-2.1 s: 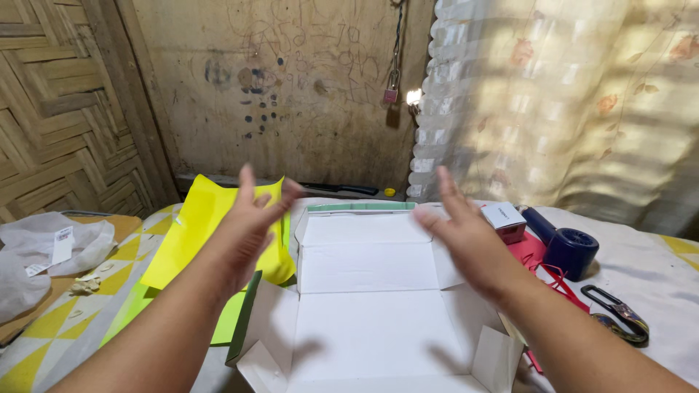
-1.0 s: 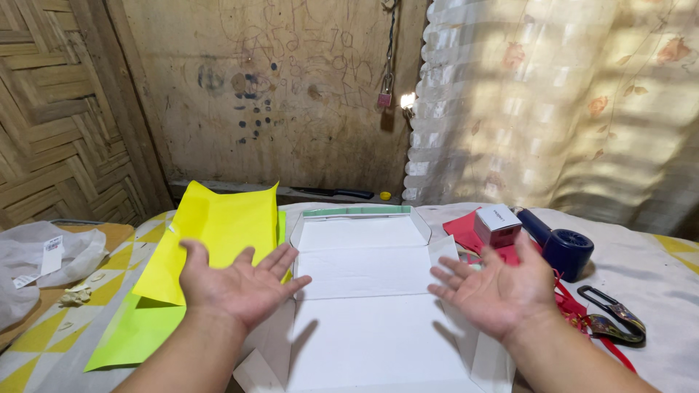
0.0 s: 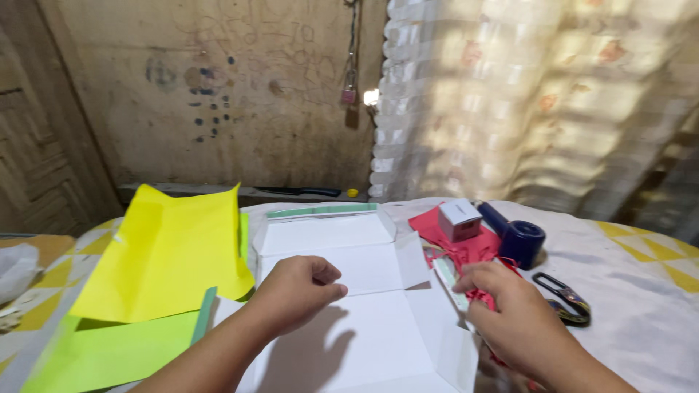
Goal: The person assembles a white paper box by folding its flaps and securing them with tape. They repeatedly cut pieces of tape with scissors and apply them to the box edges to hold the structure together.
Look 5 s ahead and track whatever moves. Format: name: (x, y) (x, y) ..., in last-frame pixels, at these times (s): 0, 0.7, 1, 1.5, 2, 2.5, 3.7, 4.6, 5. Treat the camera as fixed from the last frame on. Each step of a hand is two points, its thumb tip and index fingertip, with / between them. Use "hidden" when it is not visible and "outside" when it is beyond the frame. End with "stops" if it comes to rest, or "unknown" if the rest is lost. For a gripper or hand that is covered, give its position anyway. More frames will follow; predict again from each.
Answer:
white paper box: (355, 303) (346, 300) (346, 296) (344, 286) (346, 275) (346, 275) (341, 274) (354, 295) (354, 295)
left hand: (344, 294)/(336, 284) (463, 377)/(452, 363) (472, 367)/(445, 356) (464, 345)/(433, 340) (464, 344)/(430, 330) (462, 335)/(413, 281) (445, 327)/(386, 268) (391, 286)/(393, 281) (392, 318)/(386, 307)
right hand: (467, 303)/(457, 285) (436, 254)/(440, 243) (438, 263)/(426, 228) (427, 258)/(425, 251) (434, 279)/(431, 276) (433, 281)/(422, 274) (427, 285)/(423, 278) (460, 276)/(448, 272) (457, 266)/(452, 261)

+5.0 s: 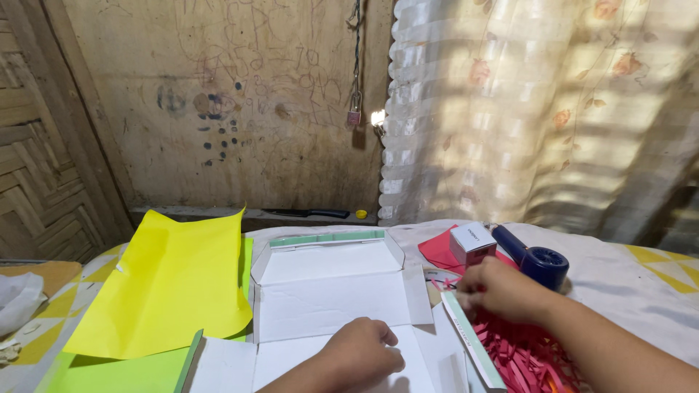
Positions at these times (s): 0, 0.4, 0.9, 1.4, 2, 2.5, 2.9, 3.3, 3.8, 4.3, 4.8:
masking tape roll: (448, 286) (475, 218) (401, 230) (367, 265) (377, 281) (363, 294) (357, 298) (365, 320) (363, 312) (356, 321) (355, 325)
left hand: (394, 365)/(388, 350) (408, 338)/(403, 336) (417, 215)/(392, 207) (349, 217)/(337, 254) (340, 234)/(336, 267) (335, 234)/(340, 267) (339, 246)/(344, 270) (349, 263)/(351, 294) (345, 257)/(349, 292) (340, 280)/(346, 301) (342, 284)/(333, 311)
right hand: (465, 303)/(460, 297) (515, 209)/(495, 217) (429, 245)/(418, 256) (411, 231)/(398, 256) (401, 233)/(397, 259) (388, 254)/(377, 274) (380, 266)/(374, 284) (372, 278)/(367, 293) (371, 278)/(382, 294) (365, 298)/(370, 315) (368, 299)/(358, 315)

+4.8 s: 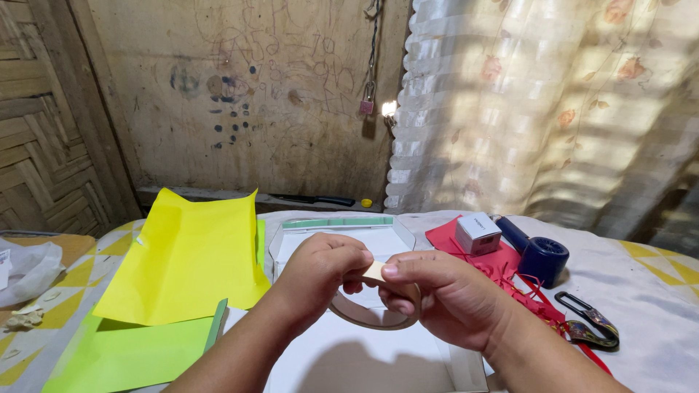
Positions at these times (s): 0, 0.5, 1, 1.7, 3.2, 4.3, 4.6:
masking tape roll: (374, 295) (348, 310) (343, 320) (341, 318) (342, 318) (377, 284) (380, 286)
left hand: (364, 255)/(355, 280) (338, 246)/(349, 240) (343, 256)/(358, 248) (344, 252)/(357, 244) (343, 252)/(354, 248) (356, 245)/(352, 248) (353, 248)/(354, 251)
right hand: (391, 268)/(380, 284) (377, 281)/(357, 266) (371, 302)/(366, 290) (370, 303)/(367, 290) (373, 309)/(370, 294) (363, 294)/(367, 296) (367, 294)/(365, 294)

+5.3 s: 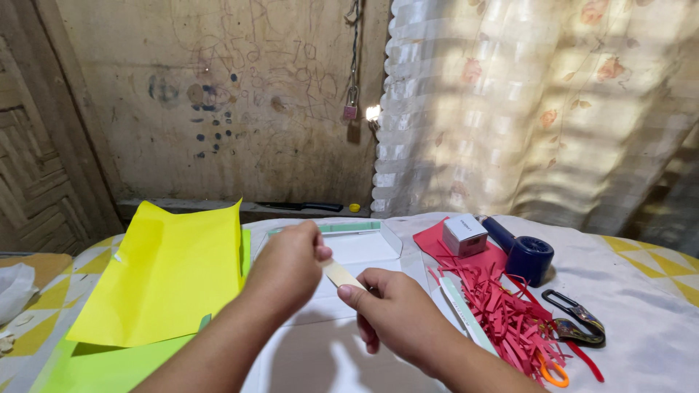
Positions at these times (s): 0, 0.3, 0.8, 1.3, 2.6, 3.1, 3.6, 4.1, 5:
masking tape roll: (355, 297) (361, 320) (369, 328) (373, 326) (337, 318) (310, 322) (309, 323) (312, 323) (321, 335)
orange-handled scissors: (549, 367) (549, 367) (549, 367) (553, 372) (400, 323) (364, 336) (365, 343) (386, 270) (368, 293)
left hand: (324, 244)/(316, 249) (320, 243)/(312, 249) (346, 256)/(344, 258) (361, 248)/(361, 251) (328, 247)/(330, 249) (299, 251)/(301, 251) (302, 256)/(301, 253) (307, 251)/(305, 249) (317, 257)/(317, 256)
right hand: (347, 288)/(354, 315) (351, 290)/(364, 325) (445, 303)/(443, 301) (548, 378)/(559, 381) (419, 304)/(425, 309) (393, 342)/(391, 328) (393, 355)/(389, 336) (412, 310)/(400, 278) (403, 311)/(378, 294)

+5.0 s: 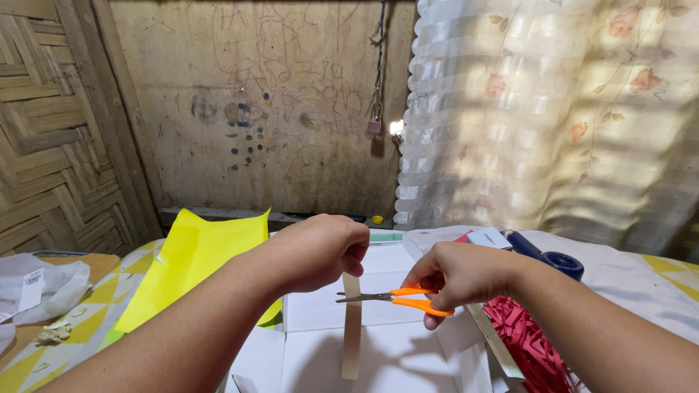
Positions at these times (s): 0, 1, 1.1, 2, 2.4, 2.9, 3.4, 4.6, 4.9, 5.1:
white paper box: (366, 325) (366, 325) (366, 325) (366, 325) (366, 325) (366, 325) (366, 325) (373, 311) (388, 315) (394, 315)
masking tape roll: (352, 338) (356, 326) (357, 325) (361, 328) (360, 328) (369, 337) (556, 241) (649, 346) stops
orange-handled scissors: (399, 298) (401, 288) (401, 287) (619, 328) (627, 357) (623, 345) stops
cut strip of masking tape: (352, 284) (305, 238) (315, 239) (339, 236) (339, 238) (345, 251) (351, 241) (446, 303) (470, 313) (473, 313)
left hand: (349, 264)/(349, 262) (362, 291)/(300, 247) (365, 297)/(306, 251) (371, 303)/(323, 238) (369, 303)/(321, 236) (378, 320)/(324, 246) (337, 253)/(322, 232) (450, 315)/(441, 299) (478, 333)/(479, 311) (480, 328)/(476, 311)
right hand: (431, 321)/(407, 304) (428, 320)/(416, 306) (427, 319)/(417, 306) (627, 353)/(654, 352) (615, 348)/(629, 349) (377, 297)/(378, 293) (561, 251)/(562, 224) (456, 284)/(453, 284) stops

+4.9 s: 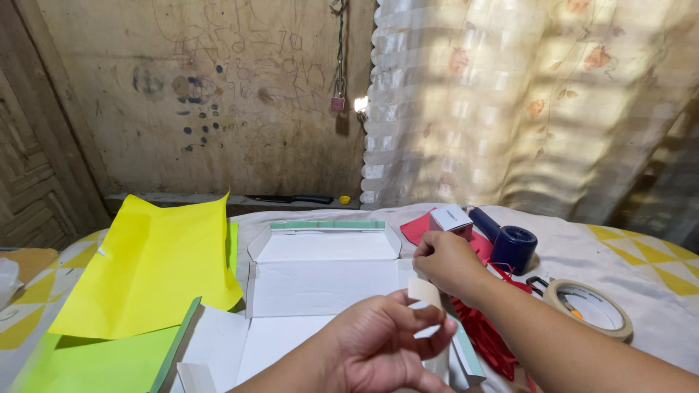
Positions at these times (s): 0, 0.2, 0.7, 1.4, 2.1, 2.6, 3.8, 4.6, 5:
white paper box: (324, 311) (327, 312) (324, 302) (320, 287) (330, 295) stops
cut strip of masking tape: (424, 293) (428, 292) (405, 288) (389, 307) (419, 363) (401, 316) (414, 330) (421, 336) (419, 339)
left hand: (431, 312)/(433, 289) (433, 307)/(432, 289) (417, 292)/(418, 279) (382, 311)/(381, 296) (398, 356)/(415, 339) (385, 344)/(391, 342) (400, 334)/(393, 336) (391, 374)/(388, 380) (399, 370)/(411, 377)
right hand: (416, 263)/(419, 263) (415, 264)/(416, 260) (412, 290)/(412, 292) (419, 322)/(420, 307) (427, 325)/(427, 310) (428, 331)/(429, 314) (429, 333)/(425, 313) (434, 331)/(428, 308) (432, 332)/(426, 307)

